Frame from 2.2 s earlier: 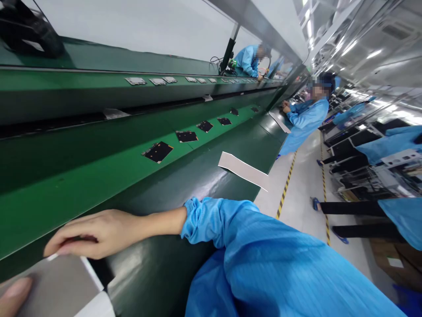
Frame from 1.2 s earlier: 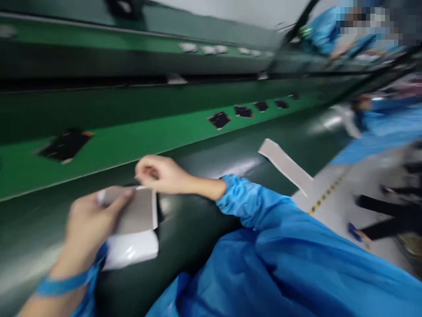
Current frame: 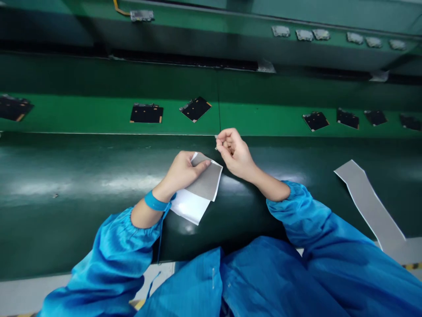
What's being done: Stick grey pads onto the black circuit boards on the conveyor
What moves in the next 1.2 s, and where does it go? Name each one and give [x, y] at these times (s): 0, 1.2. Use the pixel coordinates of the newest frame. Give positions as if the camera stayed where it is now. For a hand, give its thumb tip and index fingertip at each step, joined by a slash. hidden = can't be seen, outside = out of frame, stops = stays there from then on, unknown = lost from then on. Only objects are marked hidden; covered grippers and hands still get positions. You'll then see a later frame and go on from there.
right hand: [219, 145]/[218, 139] [162, 120]/[151, 112]

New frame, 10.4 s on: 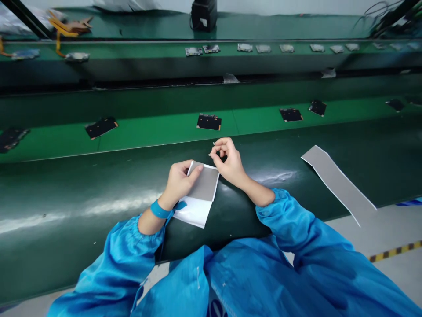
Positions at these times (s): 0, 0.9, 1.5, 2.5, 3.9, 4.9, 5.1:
grey pad sheet with partly bare white backing: [199, 195] [191, 222] [192, 224] [193, 224] [199, 220] stops
left hand: [203, 167]/[198, 176] [205, 194]/[206, 195] [206, 193]/[205, 196] [206, 193]/[204, 196] [209, 195]/[207, 194] stops
right hand: [212, 155]/[216, 146] [110, 133]/[92, 129] [127, 132]/[110, 134] [145, 133]/[128, 126] [92, 119]/[90, 115] [112, 133]/[107, 131] [118, 133]/[114, 131]

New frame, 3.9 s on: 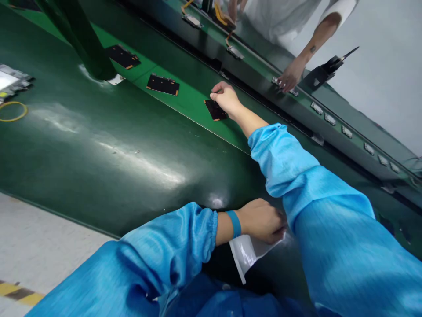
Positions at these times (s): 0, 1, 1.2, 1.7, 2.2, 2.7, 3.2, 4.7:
grey pad sheet with partly bare white backing: [254, 247] [254, 246] [254, 247] [252, 247] [250, 235] [259, 213] [259, 216] [257, 230]
left hand: [283, 232]/[274, 228] [284, 230]/[276, 226] [285, 230]/[276, 227] [283, 230]/[275, 227] [276, 214]/[266, 217] [277, 191]/[263, 194] [278, 194]/[262, 196] [275, 206]/[267, 211]
right hand: [212, 97]/[212, 93] [218, 117]/[220, 115] [221, 120]/[222, 118] [228, 124]/[230, 122] [233, 125]/[245, 121] [285, 186]/[276, 182] [278, 193]/[276, 194] [278, 158]/[284, 145]

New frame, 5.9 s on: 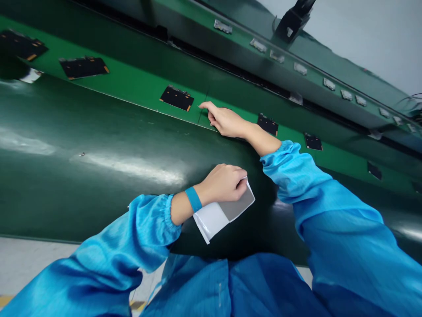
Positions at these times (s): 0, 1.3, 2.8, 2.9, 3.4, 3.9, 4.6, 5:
grey pad sheet with partly bare white backing: [223, 210] [222, 211] [235, 187] [237, 190] [236, 193] [235, 195] [238, 197] [234, 200]
left hand: [242, 181]/[237, 188] [244, 184]/[240, 190] [241, 157]/[230, 167] [242, 159]/[232, 169] [243, 165]/[231, 172] [240, 167]/[233, 172] [241, 166]/[233, 172] [240, 172]/[232, 178]
right hand: [214, 123]/[200, 110] [192, 109]/[191, 111] [244, 158]/[242, 157] [243, 157]/[243, 162] [246, 157]/[247, 161] [241, 161]/[231, 160] [243, 162]/[235, 155] [242, 135]/[247, 120]

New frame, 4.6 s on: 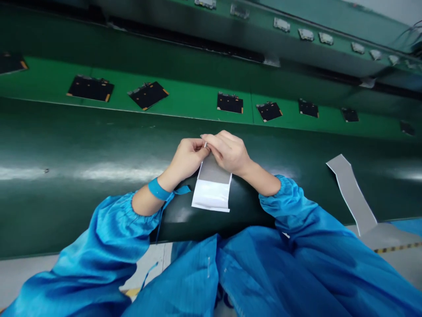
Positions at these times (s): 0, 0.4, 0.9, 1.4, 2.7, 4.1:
grey pad sheet with partly bare white backing: [214, 180] [211, 185] [202, 190] [203, 191] [204, 193] [195, 169]
left hand: [211, 150]/[206, 157] [212, 156]/[205, 163] [210, 159]/[206, 165] [210, 161]/[209, 167] [212, 163]/[210, 169] [194, 138]/[190, 146]
right hand: [211, 145]/[200, 139] [204, 115]/[204, 97] [168, 109]/[149, 108] [172, 99]/[154, 86] [179, 100]/[175, 82] [186, 103]/[193, 107]

